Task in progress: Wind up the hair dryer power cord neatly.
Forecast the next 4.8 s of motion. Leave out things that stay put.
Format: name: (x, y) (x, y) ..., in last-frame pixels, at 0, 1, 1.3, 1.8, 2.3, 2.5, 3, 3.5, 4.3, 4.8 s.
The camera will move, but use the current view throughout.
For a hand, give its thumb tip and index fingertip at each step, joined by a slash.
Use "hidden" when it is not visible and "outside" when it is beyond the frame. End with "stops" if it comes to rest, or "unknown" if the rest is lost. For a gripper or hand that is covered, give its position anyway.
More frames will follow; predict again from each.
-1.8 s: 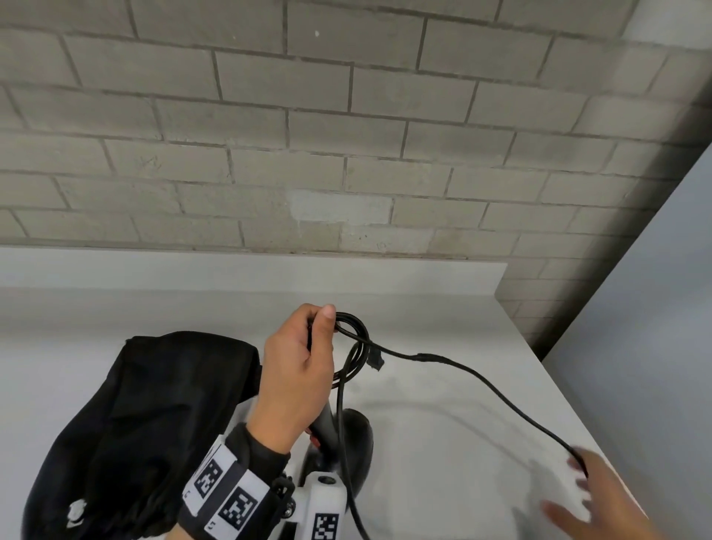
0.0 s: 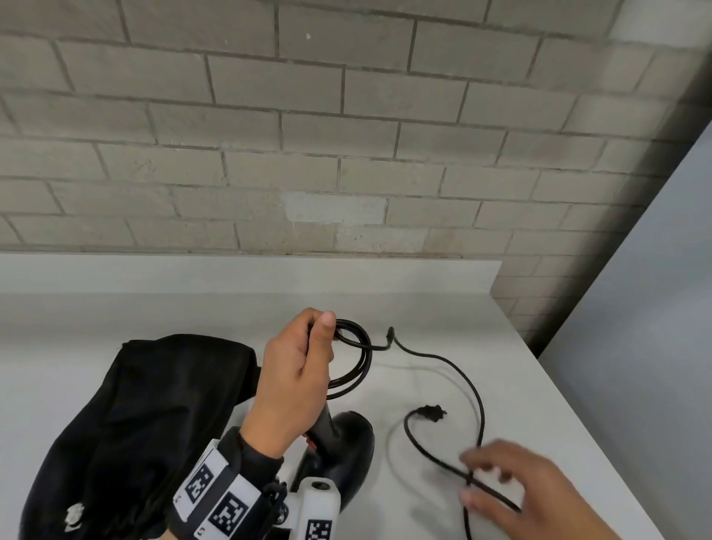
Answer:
black hair dryer: hidden (342, 454) (351, 474) (343, 476) (342, 469) (342, 465) (345, 465) (345, 478) (337, 451) hidden
black power cord: hidden (364, 357) (387, 381) (373, 382) (370, 360) (365, 357) (369, 351) (371, 345) (359, 356) hidden

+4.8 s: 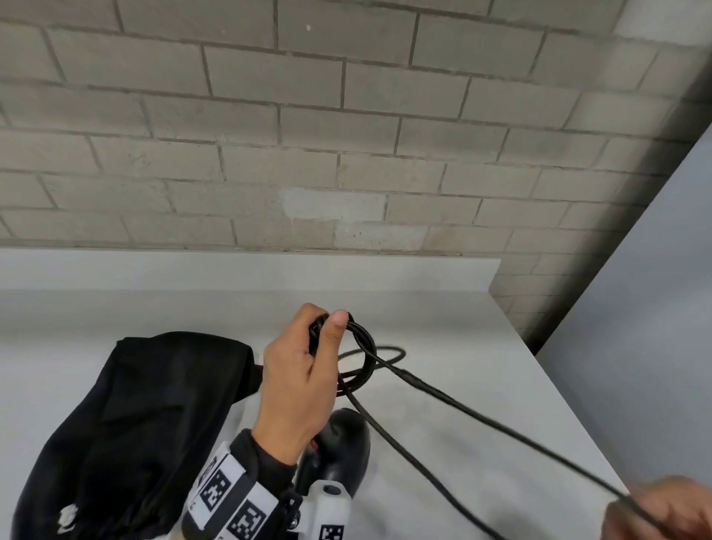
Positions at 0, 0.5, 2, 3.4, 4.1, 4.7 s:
black hair dryer: hidden hidden (336, 447) (354, 483) (344, 473) (348, 477)
black power cord: hidden hidden (336, 340) (386, 397) (364, 370) (369, 369)

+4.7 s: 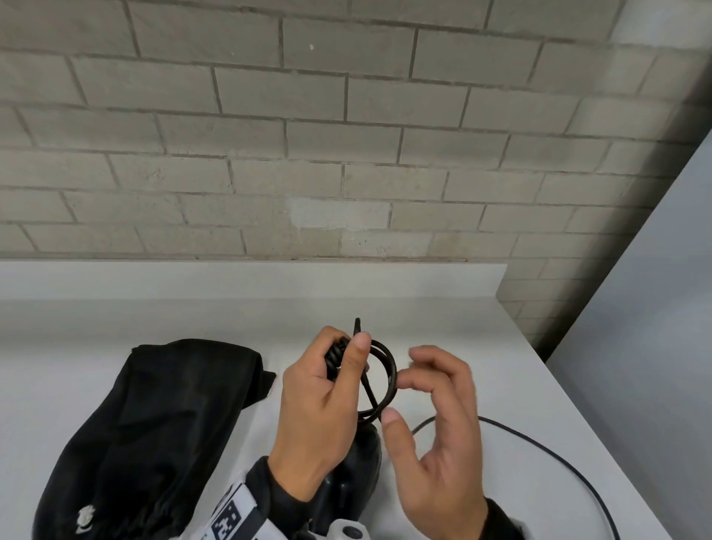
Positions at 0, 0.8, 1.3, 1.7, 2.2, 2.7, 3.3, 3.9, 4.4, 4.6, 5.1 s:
black hair dryer: (352, 475) (363, 479) (361, 466) (358, 464) (350, 451) (347, 447) (352, 453) (353, 452) (345, 455) (342, 454) (349, 466)
black power cord: (372, 371) (378, 362) (390, 379) (387, 375) (362, 358) (354, 355) (367, 358) (366, 360) (345, 358) (341, 356) (369, 371)
left hand: (363, 340)/(361, 369) (385, 351)/(372, 374) (372, 339)/(373, 367) (372, 338)/(367, 364) (345, 322)/(342, 350) (342, 313)/(337, 347) (360, 319)/(351, 354) (355, 321)/(352, 358) (328, 316)/(340, 343) (324, 314)/(338, 340) (355, 330)/(361, 361)
right hand: (382, 410)/(387, 387) (370, 400)/(362, 416) (436, 401)/(427, 420) (501, 412)/(469, 441) unknown

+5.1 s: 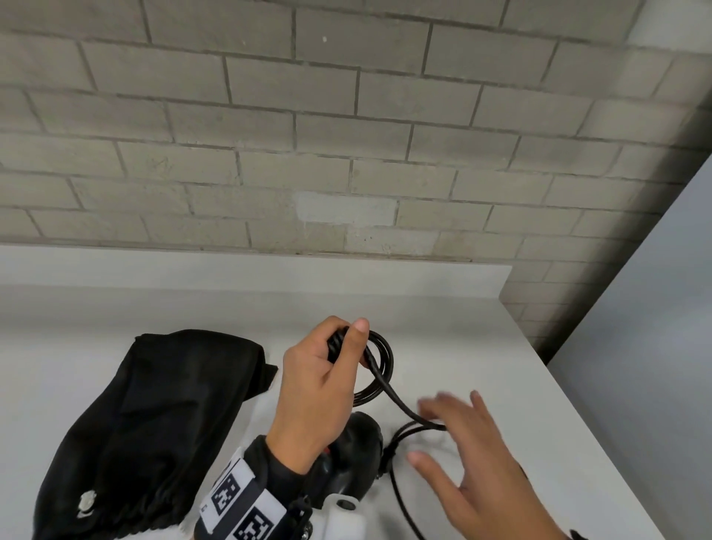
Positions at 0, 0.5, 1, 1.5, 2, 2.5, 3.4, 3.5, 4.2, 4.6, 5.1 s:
black hair dryer: (350, 459) (356, 472) (358, 479) (360, 478) (359, 479) (357, 481) (354, 481) (354, 482) (358, 472) (359, 472) (350, 457)
black power cord: (373, 365) (394, 378) (381, 382) (388, 385) (387, 384) (383, 377) (370, 354) (372, 355) (386, 365) (393, 370) (373, 357)
left hand: (360, 323)/(364, 355) (387, 347)/(405, 344) (394, 370)/(387, 371) (400, 368)/(399, 366) (398, 371)/(395, 336) (403, 370)/(410, 330) (382, 349)/(379, 316) (383, 351)/(383, 316) (390, 346)/(383, 294) (390, 349)/(391, 313) (371, 332)/(370, 307)
right hand: (412, 455)/(410, 416) (454, 343)/(441, 353) (436, 312)/(411, 321) (415, 355)/(387, 333) (387, 379)/(402, 309) (389, 377)/(396, 323) (366, 385)/(359, 378) (365, 380)/(351, 386) (395, 400)/(396, 403) (439, 370)/(420, 404) (483, 443)/(472, 421)

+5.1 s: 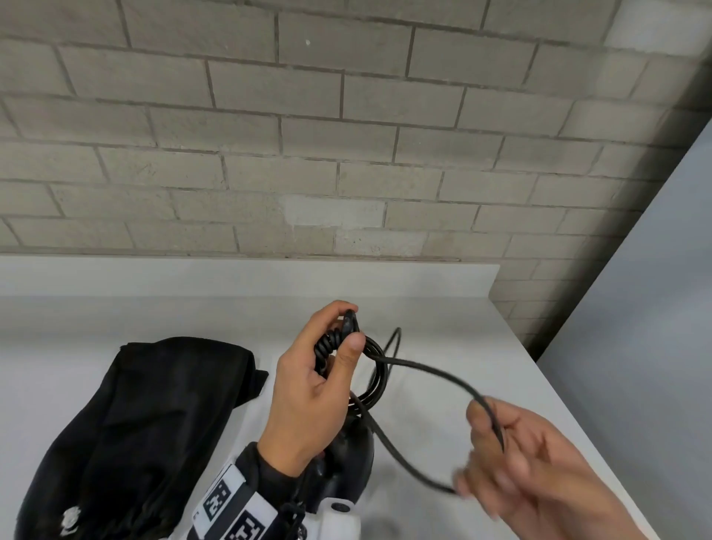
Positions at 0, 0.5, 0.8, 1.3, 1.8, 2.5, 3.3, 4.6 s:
black hair dryer: (340, 464) hidden hidden hidden hidden (342, 466) (345, 487) (346, 470)
black power cord: (362, 362) hidden hidden hidden hidden (354, 371) (378, 400) (354, 374)

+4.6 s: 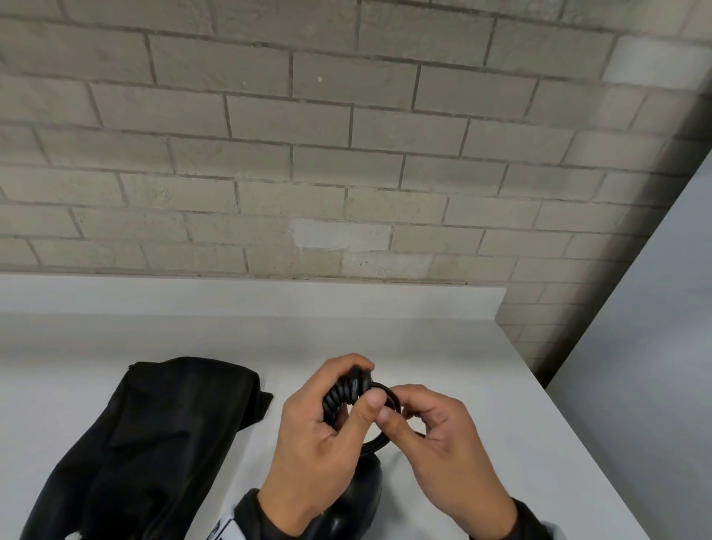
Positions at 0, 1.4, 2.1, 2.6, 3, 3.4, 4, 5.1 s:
black hair dryer: (353, 501) (351, 498) hidden hidden hidden (350, 494) (354, 526) (359, 517)
black power cord: (362, 401) (364, 394) hidden hidden hidden (352, 384) (374, 403) (372, 410)
left hand: (383, 397)/(378, 374) (380, 372)/(374, 366) unknown
right hand: (377, 409)/(366, 407) (399, 423)/(384, 429) unknown

